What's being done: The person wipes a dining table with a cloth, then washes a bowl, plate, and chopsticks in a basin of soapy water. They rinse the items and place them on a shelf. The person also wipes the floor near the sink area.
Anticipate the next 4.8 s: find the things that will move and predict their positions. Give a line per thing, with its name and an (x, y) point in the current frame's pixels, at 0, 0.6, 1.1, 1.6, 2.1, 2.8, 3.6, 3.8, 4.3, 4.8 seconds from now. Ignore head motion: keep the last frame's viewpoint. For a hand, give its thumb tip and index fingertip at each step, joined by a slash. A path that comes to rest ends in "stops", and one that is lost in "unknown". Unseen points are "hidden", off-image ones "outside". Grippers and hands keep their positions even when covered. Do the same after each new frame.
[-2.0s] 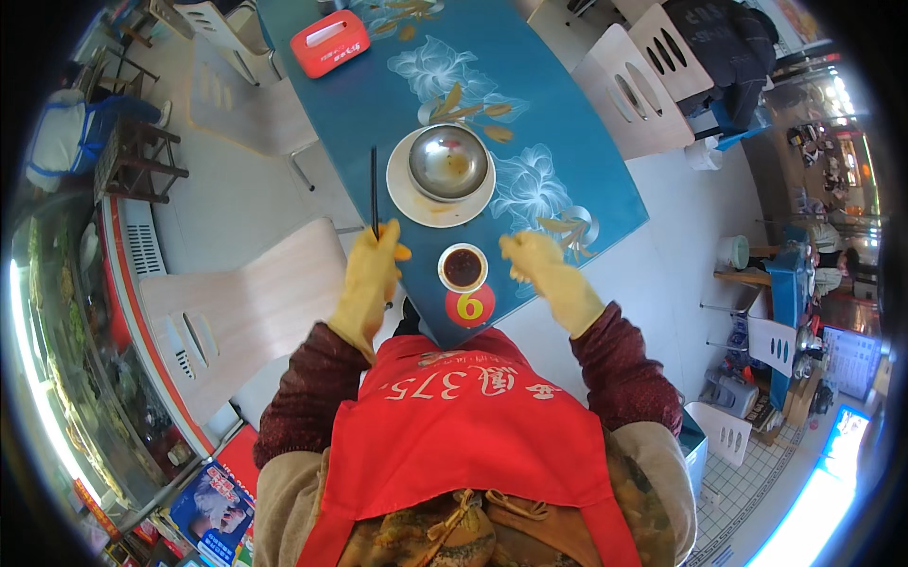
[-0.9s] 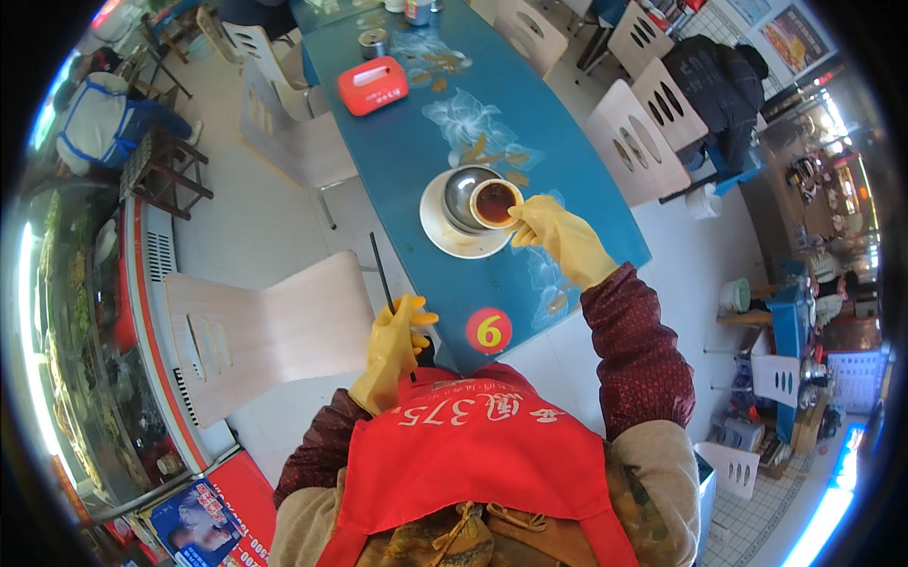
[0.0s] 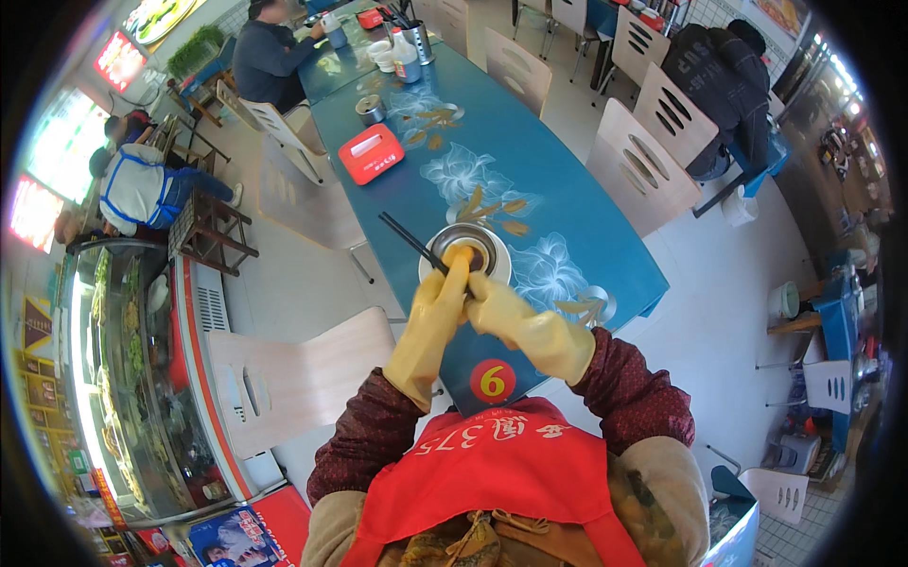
pair of black chopsticks: (424, 254) (488, 236) (416, 278) (330, 498) outside outside outside outside outside outside
small white sauce bowl: (470, 254) (464, 265) (413, 330) (365, 529) outside outside outside outside hidden outside
stainless steel bowl: (464, 247) (462, 262) (410, 331) (363, 526) outside outside outside outside hidden outside
white plate: (465, 265) (463, 281) (432, 339) (383, 530) outside outside outside outside outside outside
left hand: (460, 257)/(469, 262) (432, 279)/(435, 278) (395, 357)/(403, 353) (381, 557)/(387, 546) outside outside outside outside outside outside
right hand: (457, 305)/(465, 302) (493, 264)/(494, 262) (451, 307)/(451, 304) (366, 496)/(369, 496) outside outside outside outside outside outside

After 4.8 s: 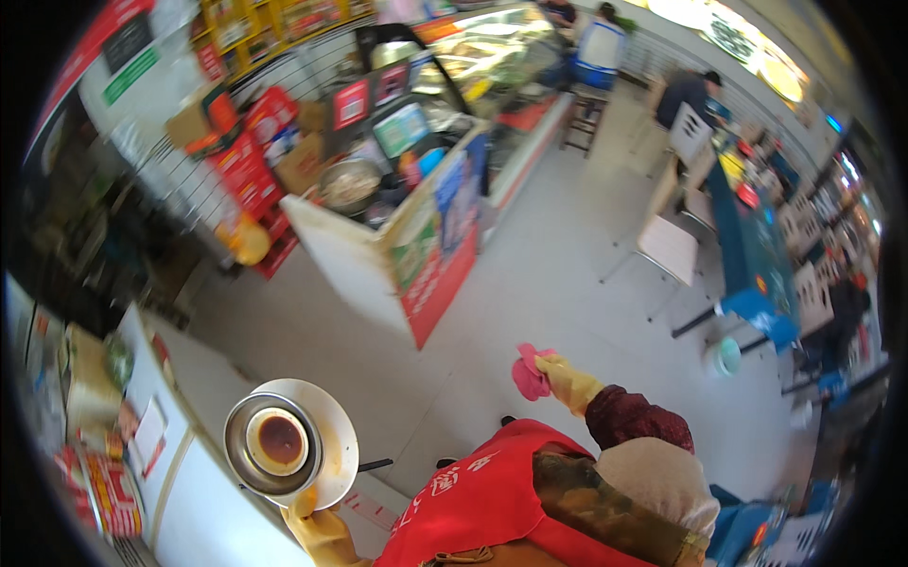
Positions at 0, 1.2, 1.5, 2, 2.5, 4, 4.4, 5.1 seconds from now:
pair of black chopsticks: (373, 465) (724, 269) (739, 247) (748, 247) (749, 242) (740, 231) stops
small white sauce bowl: (277, 439) (719, 219) (732, 205) (738, 202) (741, 200) (724, 195) stops
stainless steel bowl: (272, 444) (718, 217) (732, 203) (737, 200) (740, 198) (723, 193) stops
white plate: (305, 444) (719, 234) (734, 217) (741, 218) (743, 215) (729, 207) stops
pink cleaning cloth: (532, 371) (773, 320) (776, 282) (767, 305) (763, 279) (748, 263) (741, 222) (766, 310)
left hand: (304, 483)/(300, 468) (705, 235)/(702, 246) (726, 216)/(726, 220) (739, 225)/(739, 227) (743, 221)/(743, 223) (729, 208)/(727, 209) (737, 218)/(734, 216) (732, 211)/(730, 211)
right hand: (536, 360)/(529, 370) (784, 327)/(778, 329) (789, 285)/(786, 286) (782, 303)/(779, 305) (746, 280)/(752, 269) (741, 273)/(747, 264) (737, 224)/(743, 219) (759, 312)/(770, 309)

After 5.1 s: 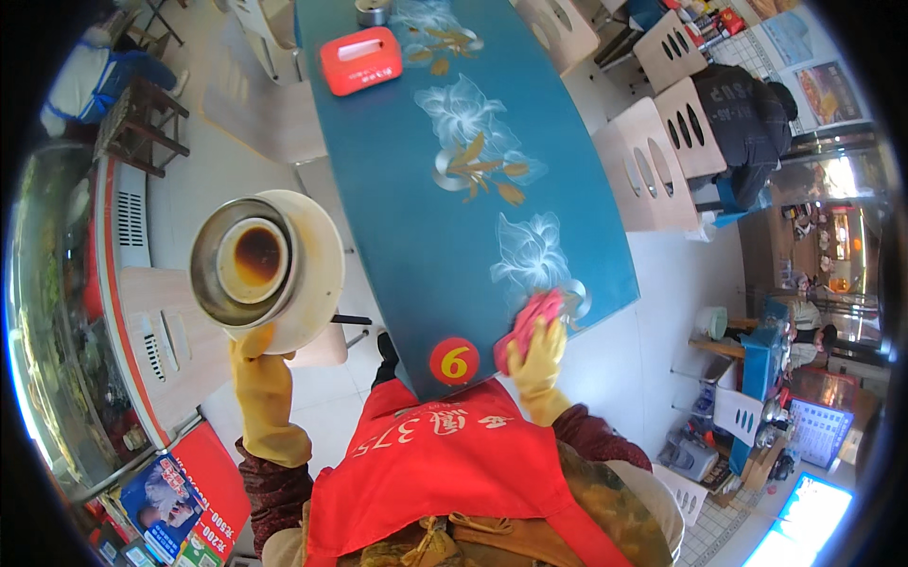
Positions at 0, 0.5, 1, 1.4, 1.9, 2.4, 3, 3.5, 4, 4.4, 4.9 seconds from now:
pair of black chopsticks: (349, 319) (362, 315) (370, 290) (363, 281) (366, 266) (375, 273) (382, 284) (369, 350) (368, 347) (382, 310) (383, 284)
small white sauce bowl: (253, 259) (263, 267) (264, 268) (257, 269) (259, 237) (264, 238) (275, 229) (275, 283) (271, 283) (284, 239) (273, 238)
stainless steel bowl: (244, 262) (257, 271) (257, 275) (249, 277) (251, 243) (257, 244) (265, 234) (266, 285) (263, 284) (275, 242) (265, 243)
white plate: (287, 272) (294, 276) (297, 264) (289, 260) (294, 236) (303, 240) (314, 240) (310, 300) (307, 301) (320, 256) (313, 244)
pink cleaning cloth: (531, 325) (390, 204) (432, 25) (398, 32) (438, 139) (421, 168) (590, 193) (531, 315) (425, 323) (588, 235) (560, 129)
left hand: (266, 327)/(268, 314) (283, 339)/(292, 325) (293, 327)/(294, 300) (283, 308)/(279, 288) (287, 299)/(287, 277) (296, 294)/(297, 276) (299, 298)/(306, 288) (291, 357)/(297, 350) (291, 360)/(300, 354) (302, 316)/(308, 309) (305, 297)/(307, 284)
right hand: (513, 337)/(543, 313) (407, 217)/(399, 194) (430, 31)/(440, 25) (393, 44)/(399, 27) (447, 173)/(449, 146) (437, 185)/(434, 153) (592, 197)/(611, 195) (519, 332)/(527, 325) (445, 320)/(438, 297) (577, 240)/(595, 220) (558, 131)/(561, 123)

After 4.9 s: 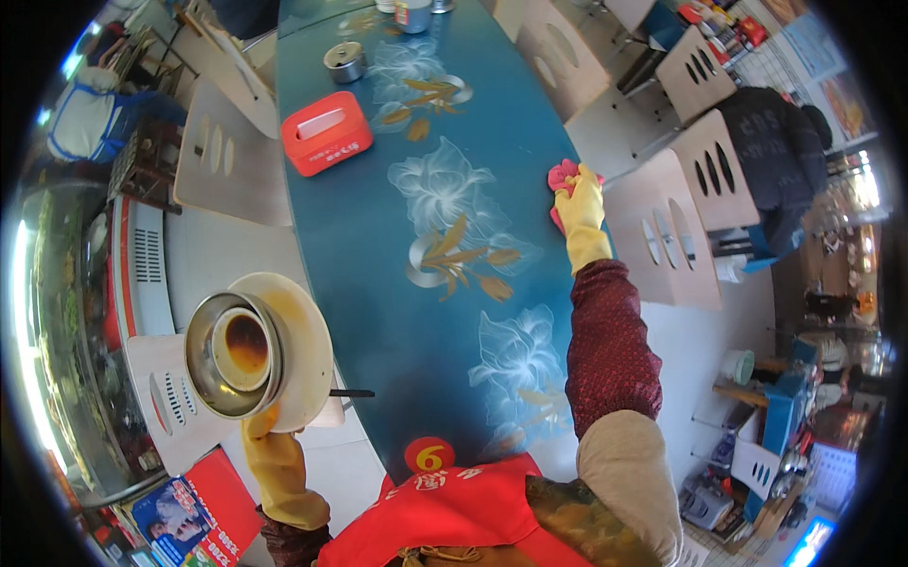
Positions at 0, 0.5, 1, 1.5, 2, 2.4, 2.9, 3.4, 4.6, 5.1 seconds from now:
pair of black chopsticks: (349, 393) (329, 405) (333, 497) (353, 541) (376, 546) (373, 564) outside outside hidden outside
small white sauce bowl: (241, 349) (222, 384) (236, 482) (265, 539) (287, 559) outside outside outside outside outside
stainless steel bowl: (234, 354) (217, 390) (232, 487) (261, 543) (284, 564) outside outside outside outside outside
white plate: (279, 353) (258, 379) (268, 480) (293, 537) (313, 552) outside outside outside outside outside
pink cleaning cloth: (566, 187) (405, 197) (398, 512) (399, 435) (659, 343) (562, 342) (387, 528) (487, 390) outside outside
left hand: (273, 406)/(276, 391) (264, 429)/(264, 415) (286, 524)/(278, 512) outside/(313, 560) outside outside outside outside outside outside
right hand: (564, 191)/(568, 180) (418, 224)/(408, 219) (400, 504)/(393, 506) (419, 444)/(411, 440) (675, 322)/(667, 316) (557, 365)/(549, 354) (388, 514)/(375, 524) (473, 401)/(467, 391) outside outside

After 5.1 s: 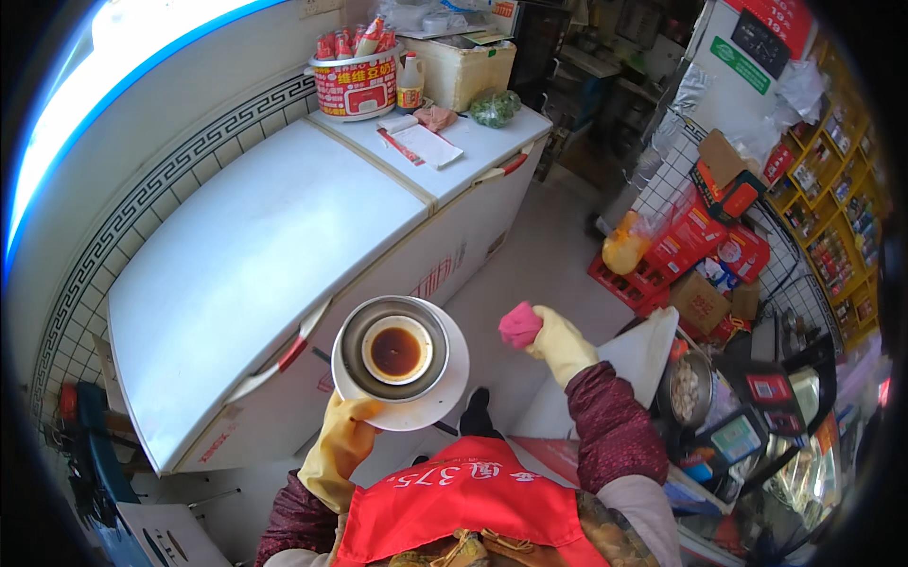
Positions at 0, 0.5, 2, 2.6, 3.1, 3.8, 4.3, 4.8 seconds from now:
pair of black chopsticks: (444, 428) (509, 318) (590, 153) (615, 144) (630, 147) (661, 128) (711, 152) (685, 121)
small white sauce bowl: (396, 350) (496, 207) (593, 90) (619, 91) (642, 103) (680, 115) (690, 123) (692, 131)
stainless steel bowl: (393, 347) (490, 211) (590, 93) (618, 93) (641, 105) (681, 116) (691, 125) (693, 133)
white plate: (404, 370) (505, 217) (598, 94) (620, 92) (643, 103) (676, 111) (688, 120) (690, 129)
pink cleaning cloth: (519, 326) (484, 120) hidden hidden hidden hidden hidden hidden
left hand: (375, 408)/(389, 394) (486, 233)/(483, 213) (591, 95)/(595, 99) (611, 90)/(614, 91) (635, 96)/(636, 98) (670, 107)/(673, 112) (681, 115)/(683, 121) (685, 126)/(686, 130)
right hand: (534, 331)/(532, 311) (524, 109)/(518, 110) (600, 147)/(597, 151) (626, 127)/(621, 129) (669, 91)/(669, 90) (683, 111)/(680, 115) (708, 130)/(703, 133) (706, 124)/(706, 129)

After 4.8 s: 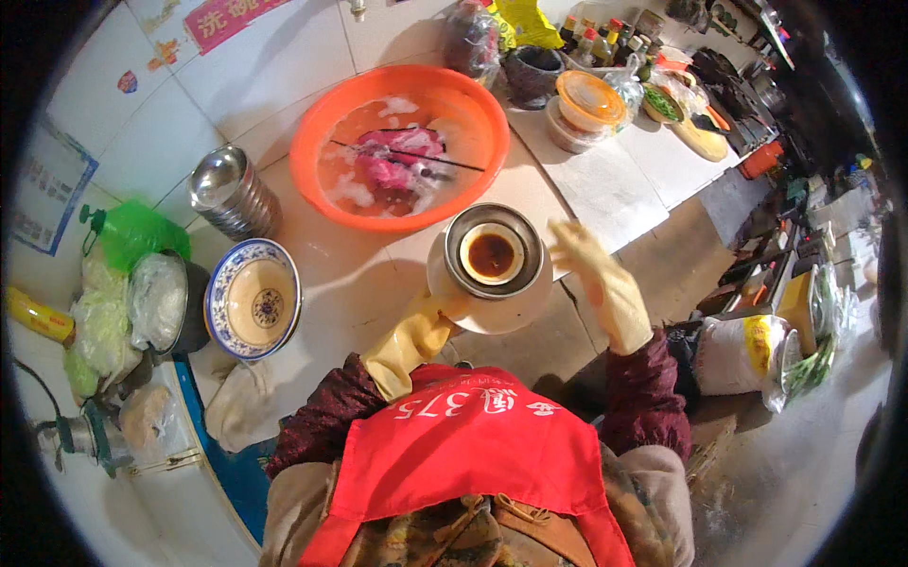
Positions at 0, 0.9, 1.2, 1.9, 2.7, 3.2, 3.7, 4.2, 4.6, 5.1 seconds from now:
small white sauce bowl: (491, 254) (520, 202) (518, 203) (539, 217) (590, 340) (635, 409) (651, 478) (628, 504) (640, 501) (633, 509)
stainless steel bowl: (492, 251) (524, 198) (520, 199) (539, 213) (590, 338) (648, 408) (658, 464) (678, 482) (678, 501) (682, 513)
white plate: (490, 279) (516, 230) stops
left hand: (469, 301)/(474, 290) (405, 294)/(422, 319) (398, 285)/(417, 319) (465, 259)/(482, 272) (568, 339)/(585, 321) (632, 411)/(647, 407) (649, 460)/(662, 451) (680, 473)/(711, 442) (678, 476)/(702, 480) (673, 491)/(707, 486)
right hand: (558, 240)/(549, 230) (541, 271)/(542, 252) (582, 203)/(572, 222) (558, 230)/(553, 230) (603, 357)/(593, 347) (643, 421)/(641, 417) (640, 474)/(654, 485) (619, 514)/(620, 503) (628, 508)/(632, 497) (631, 513)/(635, 497)

